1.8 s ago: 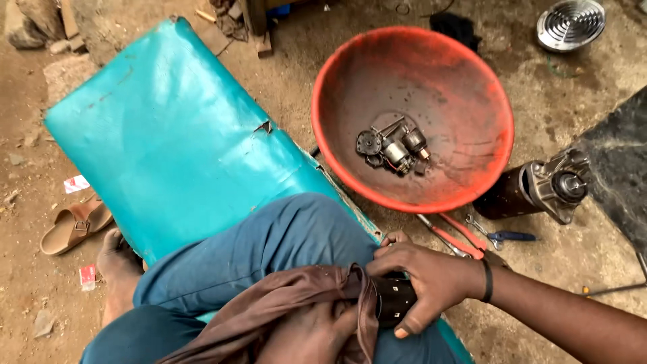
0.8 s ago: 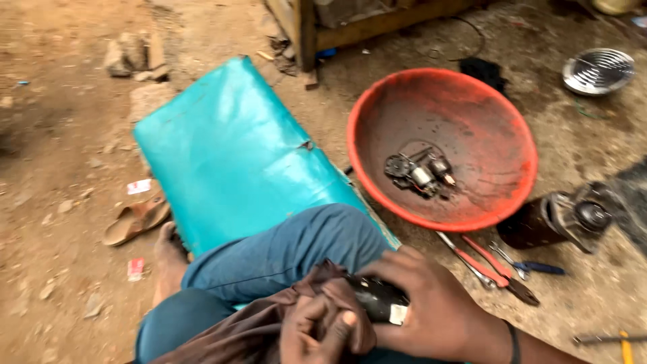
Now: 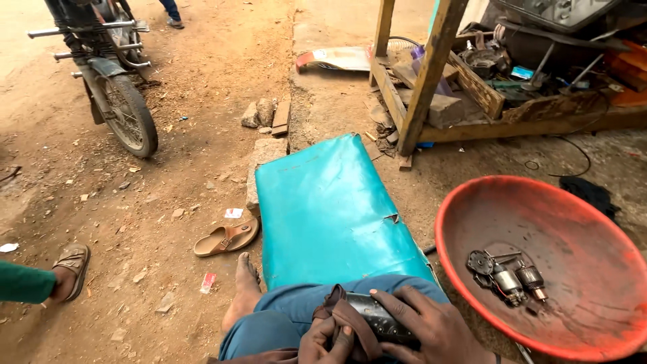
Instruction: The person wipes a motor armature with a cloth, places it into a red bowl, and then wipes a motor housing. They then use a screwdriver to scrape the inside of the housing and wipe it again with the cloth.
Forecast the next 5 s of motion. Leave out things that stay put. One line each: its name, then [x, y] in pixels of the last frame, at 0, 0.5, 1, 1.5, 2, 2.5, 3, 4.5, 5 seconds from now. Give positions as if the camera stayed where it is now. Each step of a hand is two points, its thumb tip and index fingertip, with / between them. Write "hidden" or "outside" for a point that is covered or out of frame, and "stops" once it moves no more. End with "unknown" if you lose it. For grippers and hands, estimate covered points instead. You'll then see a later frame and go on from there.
black cylindrical motor housing: [379, 318] [374, 310] [317, 294] [336, 294] [338, 297] [347, 292] [343, 287] [377, 306] [365, 308]
brown cloth: [339, 329] [333, 309] [278, 305] [294, 300] [299, 298] [305, 297] [301, 294] [288, 327] [261, 362]
left hand: [349, 326]/[358, 327] [341, 310]/[345, 308] [286, 309]/[290, 300] [301, 298]/[303, 296] [302, 298]/[307, 288] [315, 303]/[316, 297] [309, 296]/[314, 290] [305, 301]/[313, 277] [339, 310]/[340, 297]
right hand: [381, 347]/[376, 288] [380, 318]/[365, 302] [314, 319]/[303, 286] [338, 283]/[315, 283] [326, 323]/[323, 265] [350, 277]/[323, 282] [333, 314]/[323, 260] [410, 305]/[359, 282] [381, 324]/[343, 295]

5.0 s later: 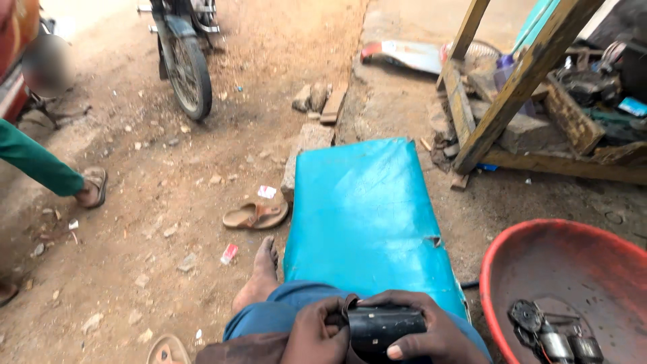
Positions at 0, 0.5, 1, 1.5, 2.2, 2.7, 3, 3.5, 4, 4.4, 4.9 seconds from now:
black cylindrical motor housing: [386, 332] [383, 328] [387, 325] [378, 299] [374, 308] [373, 298] [381, 289] [382, 291] [388, 298] [407, 268] [412, 273]
brown cloth: [265, 352] [262, 340] [259, 336] [284, 330] [295, 327] [282, 334] [281, 332] [299, 340] [292, 353] [306, 339] [309, 342]
left hand: [356, 321]/[359, 307] [363, 326]/[356, 311] [364, 316]/[353, 309] [350, 296]/[342, 297] [343, 297]/[334, 302] [348, 304]/[350, 300] [345, 285]/[346, 284] [351, 299]/[368, 305] [356, 295]/[367, 308] [331, 278]/[349, 289] [343, 289]/[363, 296]
right hand: [402, 357]/[364, 309] [402, 352]/[366, 310] [409, 349]/[363, 306] [391, 308]/[375, 254] [383, 292]/[372, 293] [383, 295]/[380, 287] [384, 299]/[382, 280] [384, 320]/[394, 269] [419, 274]/[396, 286] [431, 262]/[401, 265] [426, 265]/[407, 251]

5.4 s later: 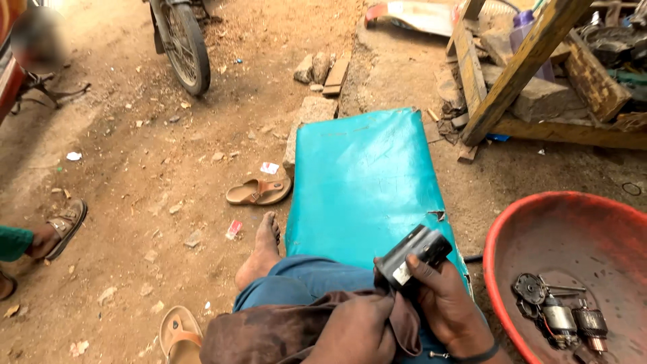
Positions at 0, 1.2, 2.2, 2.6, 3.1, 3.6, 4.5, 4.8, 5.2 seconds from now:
black cylindrical motor housing: [412, 260] [394, 258] [374, 266] [380, 262] [384, 272] [390, 278] [391, 262] [374, 264] [379, 274]
brown cloth: [303, 326] [314, 317] [314, 304] [307, 306] [308, 307] [308, 306] [310, 295] [301, 293] [296, 303]
left hand: [392, 312]/[392, 306] [363, 289]/[382, 300] [342, 270]/[351, 269] [352, 275]/[362, 277] [369, 300]/[377, 306] [379, 303]/[386, 308] [356, 320]/[357, 314] [332, 288]/[328, 293] [350, 281]/[344, 250]
right hand: [414, 256]/[400, 245] [396, 277]/[381, 238] [389, 280]/[380, 247] [387, 277]/[388, 244] [396, 244]/[377, 253] [403, 245]/[388, 255] [405, 240]/[397, 240] [382, 247]/[381, 242] [377, 260]/[378, 254]

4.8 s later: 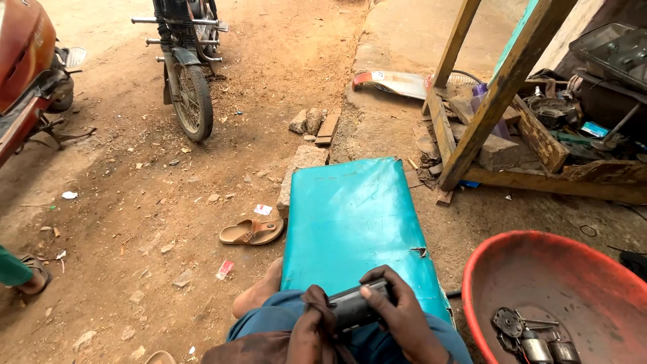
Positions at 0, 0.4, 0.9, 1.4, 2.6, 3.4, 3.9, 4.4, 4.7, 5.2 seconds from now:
black cylindrical motor housing: [360, 305] [365, 315] [369, 309] [366, 307] [364, 310] [356, 310] [360, 313] [355, 321] [360, 324] [356, 316]
left hand: [319, 333]/[315, 338] [336, 325]/[330, 293] [354, 320]/[342, 297] [349, 323]/[338, 299] [357, 321]/[342, 303] [341, 313]/[337, 288] [353, 324]/[341, 302] [334, 339]/[328, 298] [333, 331]/[321, 302] [345, 340]/[336, 308]
right hand: [367, 287]/[365, 284] [362, 301]/[363, 295] [363, 303]/[365, 294] [359, 303]/[362, 291] [363, 309]/[360, 292] [359, 322]/[355, 293] [360, 307]/[351, 299] [354, 327]/[346, 309] [361, 334]/[354, 313] [358, 313]/[350, 306]

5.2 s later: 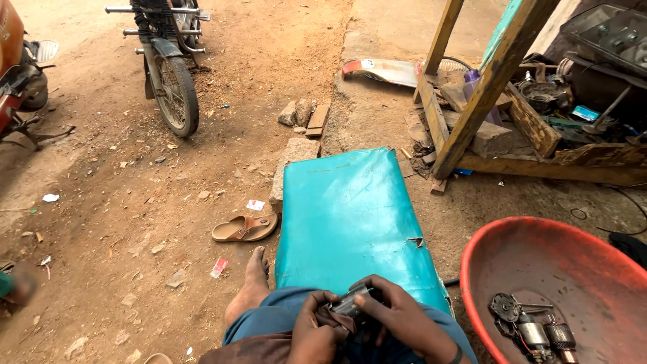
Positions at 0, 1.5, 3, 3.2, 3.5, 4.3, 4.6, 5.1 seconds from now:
black cylindrical motor housing: [356, 304] [365, 299] [371, 307] [368, 307] [368, 304] [356, 312] [361, 313] [358, 324]
brown cloth: [288, 342] [308, 326] [282, 337] [282, 338] [284, 338] [271, 358] [267, 361] [260, 361]
left hand: [345, 328]/[335, 297] [317, 298]/[324, 265] [366, 324]/[356, 287] [368, 320]/[348, 293] [363, 319]/[351, 281] [354, 325]/[347, 288] [334, 313]/[326, 299] [347, 327]/[335, 289]
right hand: [358, 301]/[350, 294] [379, 289]/[365, 284] [378, 277]/[371, 293] [376, 277]/[371, 293] [371, 283]/[366, 294] [370, 290]/[366, 303] [350, 344]/[350, 295] [357, 363]/[347, 301]

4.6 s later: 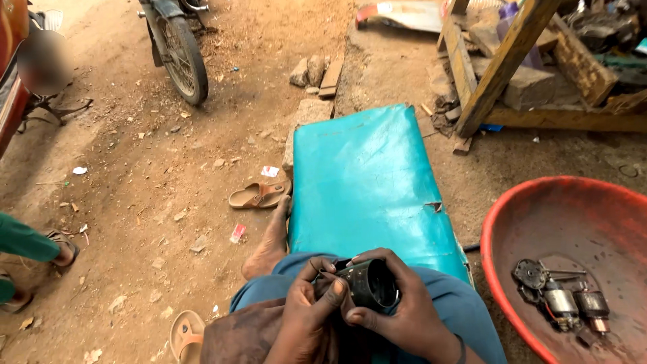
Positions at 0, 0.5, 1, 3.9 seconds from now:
black cylindrical motor housing: [368, 285] [364, 296] [360, 298] [404, 337]
brown cloth: [273, 329] [264, 329] [264, 330] outside
left hand: [340, 284]/[334, 269] [353, 299]/[343, 259] [344, 287]/[334, 260] outside/[379, 320]
right hand: [354, 317]/[357, 266] [362, 335]/[354, 271] [354, 336]/[351, 277] unknown

